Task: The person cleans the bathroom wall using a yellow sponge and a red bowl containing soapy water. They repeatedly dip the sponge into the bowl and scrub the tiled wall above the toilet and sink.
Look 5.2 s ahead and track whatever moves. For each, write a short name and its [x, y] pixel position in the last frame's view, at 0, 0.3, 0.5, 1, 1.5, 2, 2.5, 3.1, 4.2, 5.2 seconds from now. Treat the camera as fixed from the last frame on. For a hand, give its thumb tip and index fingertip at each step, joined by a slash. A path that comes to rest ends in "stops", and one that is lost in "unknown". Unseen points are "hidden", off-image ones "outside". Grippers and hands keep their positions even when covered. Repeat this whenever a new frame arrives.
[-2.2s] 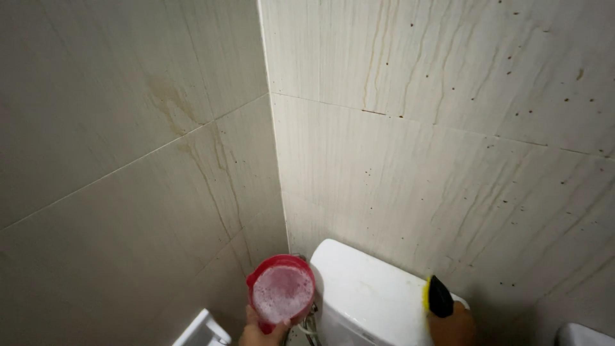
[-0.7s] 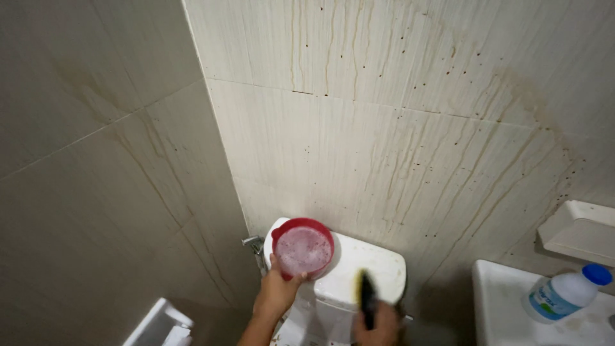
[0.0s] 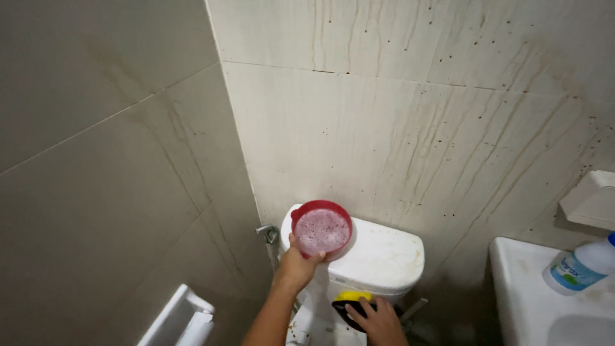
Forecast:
red plastic dipper bowl: [322, 230] [320, 230] [319, 229] [321, 230] [325, 227] [328, 227] [332, 224] [339, 230] [384, 252] [519, 320]
yellow and black scrub brush: [355, 307] [322, 287] [359, 291] [367, 252] [353, 261] [403, 239] [417, 237] [413, 241] [458, 255] [578, 342]
left hand: [323, 254]/[287, 232] [322, 254]/[284, 233] [321, 253]/[284, 233] [322, 254]/[287, 232] [327, 251]/[292, 229] [330, 250]/[304, 231] [334, 248]/[302, 228] [344, 254]/[316, 233] [386, 279]/[363, 259] outside/[476, 298]
right hand: [362, 323]/[347, 304] [331, 302]/[314, 285] [376, 318]/[359, 285] [365, 265]/[380, 250] [355, 276]/[366, 264] [400, 252]/[413, 245] [414, 249]/[426, 240] [407, 255]/[419, 248] [457, 259]/[457, 256] outside/[589, 334]

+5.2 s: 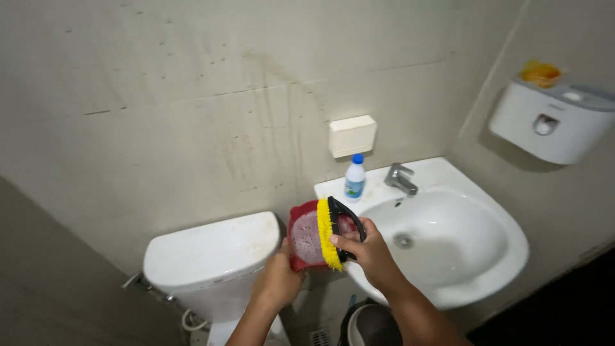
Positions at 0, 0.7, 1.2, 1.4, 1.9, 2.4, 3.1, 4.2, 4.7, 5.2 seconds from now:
red plastic dipper bowl: [309, 236] [478, 209] [460, 178] [454, 170] [456, 165] [466, 160] hidden [463, 139] stops
yellow and black scrub brush: [337, 232] [513, 199] [505, 162] [493, 149] [458, 154] [458, 158] [475, 147] outside outside outside
left hand: [301, 272]/[285, 236] [493, 236]/[471, 209] [473, 201]/[464, 198] [467, 191]/[444, 174] [474, 182]/[454, 183] [482, 178]/[470, 182] unknown
right hand: [336, 238]/[345, 223] [511, 208]/[519, 186] [500, 175]/[518, 157] [490, 162]/[502, 150] [461, 165]/[469, 163] [468, 168]/[469, 166] [475, 142]/[476, 144] outside outside outside

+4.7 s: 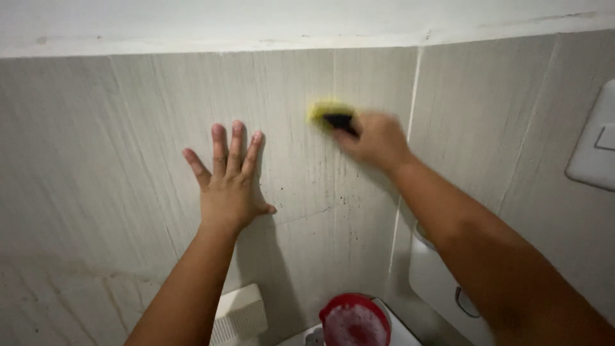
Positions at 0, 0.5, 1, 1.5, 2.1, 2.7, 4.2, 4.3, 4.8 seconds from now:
yellow and black scrub brush: [334, 119] [335, 145] [356, 205] [356, 144] [373, 122] [421, 63] [331, 194] [327, 215] [299, 189]
left hand: [274, 216]/[257, 132] [285, 150]/[273, 102] [292, 137]/[284, 102] [290, 138]/[285, 104] [305, 155]/[309, 119] [307, 152]/[310, 120] [276, 182]/[283, 157] [275, 181]/[281, 157] [259, 181]/[259, 159]
right hand: [339, 147]/[351, 145] [344, 163]/[354, 153] [367, 207]/[373, 202] [360, 152]/[376, 149] [383, 137]/[393, 131] [406, 73]/[419, 83] [330, 208]/[347, 207] [329, 223]/[345, 220] [305, 200]/[320, 198]

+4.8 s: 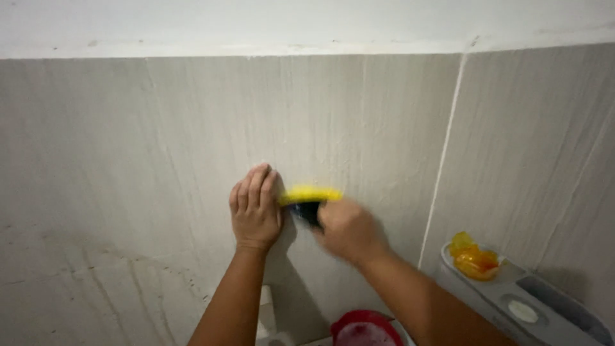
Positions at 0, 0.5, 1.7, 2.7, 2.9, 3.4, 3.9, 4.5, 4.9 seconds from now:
yellow and black scrub brush: [310, 205] [301, 93] [243, 139] [154, 201] [159, 197] [149, 206] [237, 145] [309, 275] [350, 321]
left hand: [271, 193]/[273, 172] [200, 192]/[189, 160] [165, 200]/[166, 169] [127, 213]/[129, 190] [128, 212]/[127, 193] [127, 215]/[128, 194] [151, 240]/[156, 218] [227, 278]/[222, 238] [264, 288]/[261, 240]
right hand: [315, 217]/[331, 216] [295, 123]/[315, 127] [251, 169]/[267, 168] [166, 217]/[177, 213] [168, 207]/[180, 205] [157, 218]/[175, 217] [227, 171]/[250, 177] [301, 291]/[320, 296] [346, 331]/[356, 336]

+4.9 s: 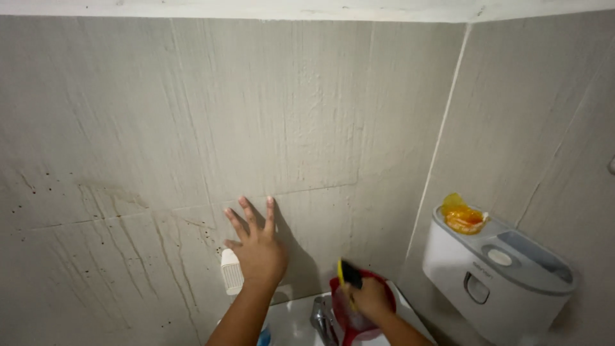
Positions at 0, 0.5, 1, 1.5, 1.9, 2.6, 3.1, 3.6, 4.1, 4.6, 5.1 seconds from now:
yellow and black scrub brush: [349, 277] [366, 199] [378, 230] [369, 252] [376, 230] [382, 241] [378, 249] [350, 214] [321, 193] [301, 193] [295, 224]
left hand: [272, 242]/[268, 198] [311, 232]/[331, 193] [310, 224]/[332, 190] [318, 236]/[330, 193] [318, 233]/[331, 193] [319, 237]/[329, 194] [320, 243]/[327, 195] [292, 230]/[309, 192] [276, 225]/[246, 172] [266, 230]/[245, 183] [253, 242]/[244, 190]
right hand: [345, 285]/[354, 290] [358, 209]/[367, 217] [385, 221]/[386, 227] [382, 241]/[379, 247] [381, 218]/[382, 223] [391, 228]/[390, 234] [386, 237]/[386, 248] [351, 205]/[355, 210] [314, 206]/[325, 215] [298, 213]/[314, 213] [303, 243]/[307, 242]

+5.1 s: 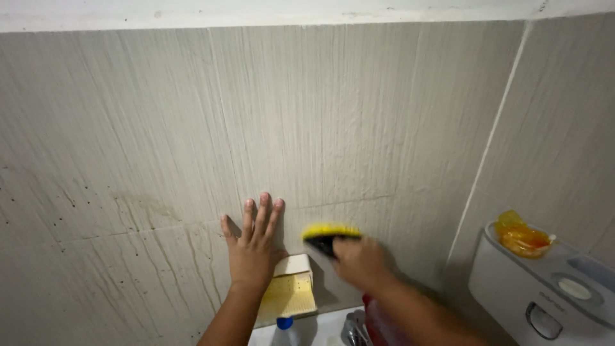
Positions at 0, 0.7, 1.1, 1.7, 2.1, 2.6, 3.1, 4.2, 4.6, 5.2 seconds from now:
yellow and black scrub brush: [331, 239] [333, 281] [338, 281] [335, 293] [344, 251] [340, 191] [320, 146] [357, 264] [361, 217] [371, 299]
left hand: [285, 256]/[279, 203] [283, 253]/[277, 205] [276, 250]/[273, 204] [266, 244]/[273, 205] [263, 242]/[270, 204] [264, 244]/[271, 206] [267, 246]/[272, 207] [281, 263]/[297, 220] [295, 265]/[297, 224] [293, 279]/[285, 233]
right hand: [338, 260]/[343, 260] [329, 290]/[344, 289] [336, 296]/[353, 294] [340, 311]/[340, 309] [355, 272]/[355, 268] [336, 217]/[352, 217] [317, 170]/[335, 170] [360, 277]/[368, 273] [355, 233]/[372, 238] [368, 304]/[373, 309]

